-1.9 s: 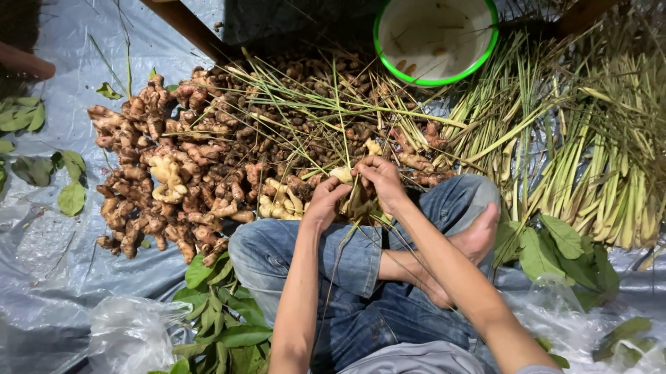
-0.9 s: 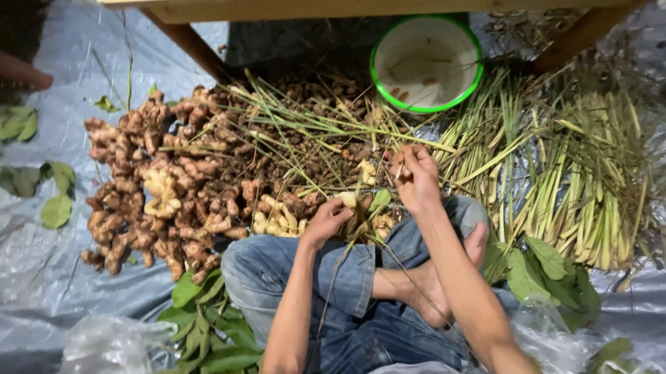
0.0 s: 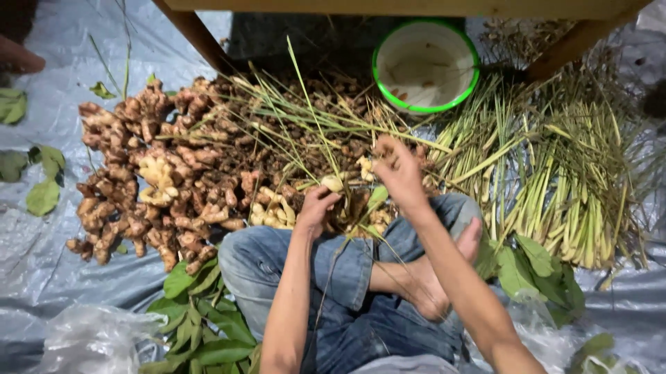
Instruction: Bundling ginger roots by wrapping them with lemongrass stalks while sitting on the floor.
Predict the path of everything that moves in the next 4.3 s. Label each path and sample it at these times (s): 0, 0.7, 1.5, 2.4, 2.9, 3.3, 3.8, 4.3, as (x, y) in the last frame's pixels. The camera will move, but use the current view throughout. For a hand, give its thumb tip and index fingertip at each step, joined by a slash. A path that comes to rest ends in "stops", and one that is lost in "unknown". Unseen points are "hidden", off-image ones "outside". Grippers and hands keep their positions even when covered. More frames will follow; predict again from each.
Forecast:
stained olive-brown wiping cloth: (340, 195) (334, 186) (281, 170) (234, 164) (270, 160) (264, 156) (268, 160) (273, 164)
lemongrass stalk: (315, 123) (304, 150) (310, 180) outside outside outside hidden hidden
left hand: (342, 194)/(339, 185) (339, 188)/(335, 179) (271, 170)/(268, 167) (211, 161)/(219, 155) (239, 163)/(250, 152) (248, 157)/(258, 148) (246, 158)/(251, 152) (252, 158)/(259, 155)
right hand: (372, 164)/(373, 142) (342, 203)/(348, 209) (381, 198)/(378, 198) (509, 9)/(497, 21) outside outside (401, 105)/(402, 103) (432, 150)/(433, 144)

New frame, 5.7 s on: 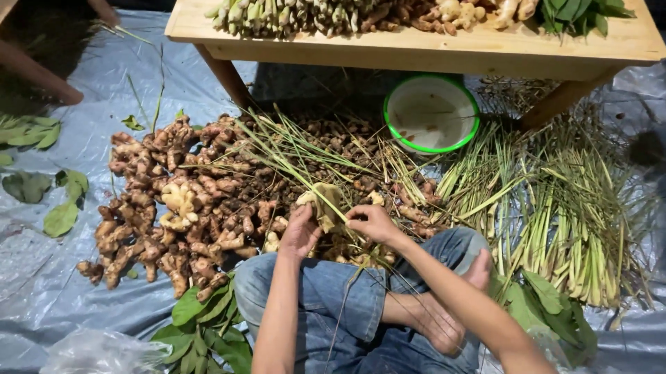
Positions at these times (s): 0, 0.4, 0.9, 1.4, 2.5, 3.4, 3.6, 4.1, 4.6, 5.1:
stained olive-brown wiping cloth: (323, 203) (317, 199) (314, 197) (328, 209) (318, 209) (329, 204) (321, 206) (295, 212) (278, 213) (302, 200)
lemongrass stalk: (297, 176) (294, 191) (296, 191) (287, 180) (278, 173) (276, 181) (271, 181) (290, 214) (385, 185) outside
left hand: (309, 202)/(314, 205) (301, 200)/(302, 197) (302, 194)/(303, 198) (331, 212)/(331, 219) (306, 196)/(315, 202) (316, 204)/(321, 206) (308, 199)/(316, 200) (267, 200)/(278, 203) (251, 216)/(257, 210) (289, 198)/(298, 191)
right hand: (345, 227)/(345, 223) (346, 237)/(345, 231) (345, 240)/(344, 241) (335, 223)/(335, 224) (320, 223)/(332, 202) (318, 216)/(330, 232) (323, 218)/(336, 236) (366, 239)/(374, 251) (482, 189)/(476, 195) (537, 32)/(520, 32)

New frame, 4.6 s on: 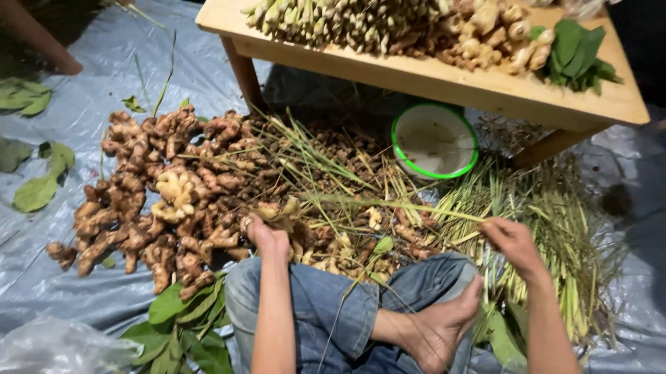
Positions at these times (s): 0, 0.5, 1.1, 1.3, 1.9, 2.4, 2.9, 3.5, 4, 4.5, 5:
stained olive-brown wiping cloth: (277, 215) (310, 206) (319, 203) (312, 199) (307, 206) (304, 207) (317, 205) (332, 210) (325, 219) (320, 203) (315, 205)
lemongrass stalk: (401, 205) outside outside outside hidden hidden hidden hidden hidden hidden hidden
lemongrass stalk: hidden (336, 154) (336, 154) (336, 154) (336, 154) (323, 158) (343, 140) (323, 149) (306, 158) (278, 164) (286, 163)
left hand: (250, 213)/(256, 208) (297, 202)/(307, 196) (302, 199)/(315, 190) (299, 197)/(310, 189) (292, 198)/(297, 196) (296, 202)/(299, 200) (302, 197)/(306, 196) (319, 192)/(328, 201) (311, 200)/(319, 204) (303, 198)/(307, 203) (298, 195)/(307, 199)
right hand: (484, 224)/(477, 229) (565, 92)/(550, 89) outside outside (386, 102)/(384, 101) (362, 181)/(364, 178) (349, 174)/(347, 174) (325, 174)/(325, 172) (320, 177)/(321, 175) (343, 205)/(338, 188) (313, 221)/(325, 230)

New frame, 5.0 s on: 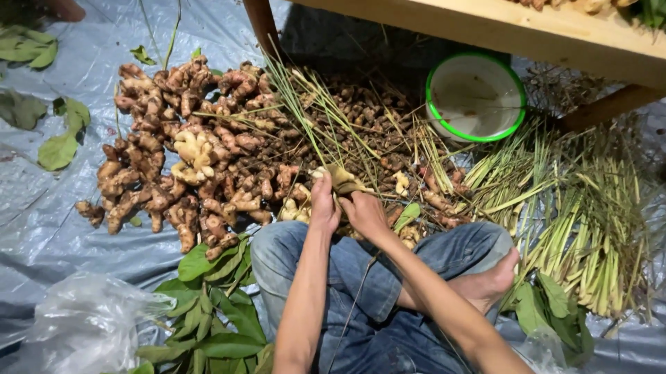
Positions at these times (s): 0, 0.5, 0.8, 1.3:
stained olive-brown wiping cloth: (342, 182) (322, 184) (313, 186) (314, 187)
lemongrass stalk: (310, 137) (290, 161) (320, 189) (384, 212)
left hand: (323, 172)/(333, 176) (296, 170)/(309, 171) (287, 173)/(299, 177) (285, 175)/(295, 175)
right hand: (340, 200)/(354, 209) (348, 214)/(358, 217) (390, 228)/(404, 232) (456, 237)/(465, 238)

